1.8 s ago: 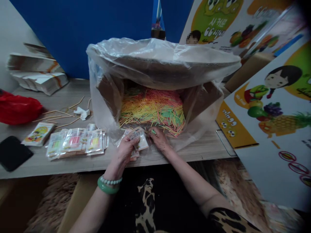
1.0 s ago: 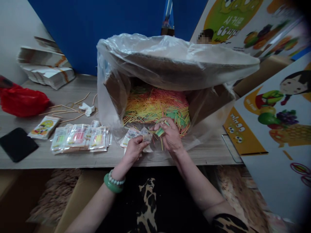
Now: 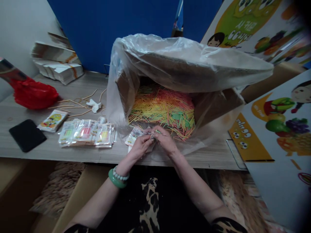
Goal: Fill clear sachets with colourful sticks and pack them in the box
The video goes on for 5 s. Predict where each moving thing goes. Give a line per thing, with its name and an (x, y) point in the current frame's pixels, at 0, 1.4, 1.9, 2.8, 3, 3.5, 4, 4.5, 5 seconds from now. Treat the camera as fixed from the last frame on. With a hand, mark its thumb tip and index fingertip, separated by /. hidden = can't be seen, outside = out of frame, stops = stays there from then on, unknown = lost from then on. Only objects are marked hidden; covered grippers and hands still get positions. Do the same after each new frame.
clear printed sachet: (150, 140) (100, 128) (103, 132) stops
clear printed sachet: hidden (144, 135) (147, 135) (150, 139) (149, 139) (148, 141) (149, 142) (142, 149) (161, 147)
bunch of green sticks: hidden hidden hidden hidden hidden hidden (191, 122) (165, 133) (163, 138)
left hand: (157, 140)/(153, 145) (112, 126)/(112, 122) (146, 131)/(142, 131) (158, 139)/(155, 138) (155, 139)/(153, 138) (153, 141)/(152, 140) (155, 143)/(151, 142) (149, 149)/(146, 145) (163, 149)/(166, 149)
right hand: (153, 131)/(153, 134) (153, 137)/(147, 134) (154, 134)/(151, 132) (191, 122)/(189, 122) (191, 123)/(189, 123) (190, 125)/(186, 125) (195, 125)/(191, 123) (162, 133)/(161, 134) (153, 139)/(150, 137)

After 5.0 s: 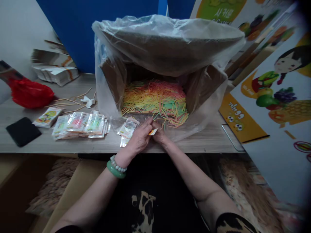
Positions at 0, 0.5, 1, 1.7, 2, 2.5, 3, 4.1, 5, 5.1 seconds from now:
clear printed sachet: (152, 131) (134, 129) (133, 132) (135, 132) (135, 132) (136, 135) (133, 134) (90, 123) stops
bunch of green sticks: (155, 125) (150, 123) (152, 122) (144, 122) (140, 123) (138, 126) hidden hidden hidden hidden
clear printed sachet: hidden hidden hidden hidden hidden hidden hidden (128, 127) (126, 113) (127, 114)
left hand: (154, 132)/(156, 133) (138, 127)/(137, 122) (137, 133)/(137, 137) (139, 134)/(135, 140) (141, 135)/(134, 142) (140, 130)/(140, 135) (133, 129)/(137, 128) (121, 126)/(123, 122) (121, 114)/(123, 111) unknown
right hand: (145, 127)/(143, 125) (146, 124)/(145, 117) (149, 121)/(149, 120) (145, 114)/(146, 116) (143, 114)/(143, 117) (133, 126)/(132, 127) (136, 131)/(139, 134) (138, 121)/(136, 123) (175, 120)/(172, 119) (174, 119)/(172, 118)

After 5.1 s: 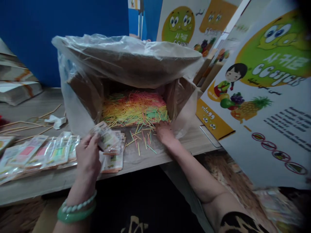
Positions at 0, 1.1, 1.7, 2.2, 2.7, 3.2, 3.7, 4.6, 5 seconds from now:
clear printed sachet: (108, 132) (121, 151) (123, 142) (119, 145) (120, 150) (123, 155) (122, 156) (98, 152) (40, 149)
bunch of yellow-green sticks: hidden (161, 122) (137, 131) (133, 140) (133, 139) (125, 140) (123, 146) hidden hidden
right hand: (158, 128)/(157, 128) (162, 123)/(161, 123) (134, 133)/(133, 138) (128, 143)/(126, 140) (132, 134)/(132, 132) (126, 131)/(127, 133) (122, 138)/(122, 141) (119, 153)/(120, 154) (118, 144)/(121, 138)

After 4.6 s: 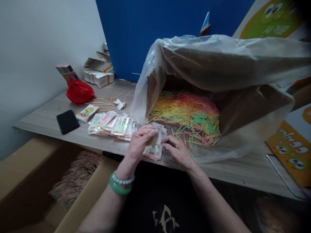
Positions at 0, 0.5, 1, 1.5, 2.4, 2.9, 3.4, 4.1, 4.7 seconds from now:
clear printed sachet: (154, 137) (114, 120) (122, 124) stops
clear printed sachet: hidden (159, 131) (165, 129) (164, 132) (161, 135) (181, 139) (184, 134) (171, 139) (170, 139)
left hand: (155, 131)/(155, 133) (122, 117)/(119, 114) (158, 131)/(155, 125) (173, 134)/(168, 131) (169, 138)/(165, 133) (180, 139)/(183, 142) (184, 134)/(188, 132) (178, 137)/(175, 136) (177, 139)/(174, 134)
right hand: (165, 144)/(164, 146) (161, 136)/(164, 132) (174, 131)/(170, 132) (207, 137)/(201, 135) (216, 130)/(210, 128) (176, 135)/(175, 136) (176, 136)/(173, 134) (176, 136)/(174, 135) (184, 127)/(184, 129)

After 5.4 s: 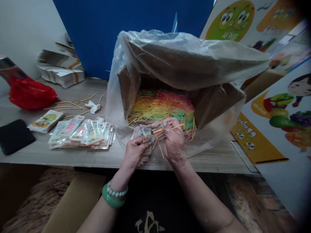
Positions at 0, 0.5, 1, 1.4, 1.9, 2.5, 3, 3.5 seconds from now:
clear printed sachet: (147, 139) (150, 144) (150, 146) (149, 144) (149, 145) (149, 143) (163, 133) (165, 136)
bunch of orange sticks: (162, 131) (161, 132) (159, 135) (158, 135) (158, 137) (155, 136) (163, 130) (163, 134)
left hand: (154, 142)/(148, 147) (158, 145)/(157, 146) (156, 145)/(154, 145) (156, 146)/(153, 148) (156, 148)/(154, 150) (155, 147)/(153, 149) (170, 137)/(168, 136) (170, 139)/(167, 136)
right hand: (165, 121)/(165, 124) (165, 122)/(166, 125) (159, 127)/(161, 128) (160, 129)/(160, 130) (160, 128)/(161, 130) (154, 133)/(154, 136) (165, 118)/(155, 121) (170, 118)/(158, 122)

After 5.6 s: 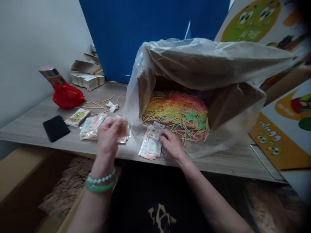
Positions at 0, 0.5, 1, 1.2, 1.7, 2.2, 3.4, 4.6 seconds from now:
clear printed sachet: (121, 128) (108, 125) (106, 127) stops
clear printed sachet: (155, 131) (156, 130) (162, 125) (160, 127) (147, 119) (155, 119) (181, 154) (177, 143)
bunch of mixed-colour sticks: hidden hidden hidden (174, 138) (176, 136) (173, 135) (184, 136) (182, 132)
left hand: (123, 120)/(124, 125) (118, 124)/(119, 121) (158, 128)/(153, 122) (158, 127)/(157, 129) (146, 121)/(148, 119) (152, 125)/(155, 126) (175, 154)/(176, 158) (170, 146)/(175, 149)
right hand: (158, 137)/(157, 138) (158, 132)/(163, 125) (164, 126)/(161, 128) (172, 129)/(167, 129) (186, 134)/(179, 131) (172, 140)/(177, 130) (182, 141)/(188, 131) (178, 127)/(179, 129)

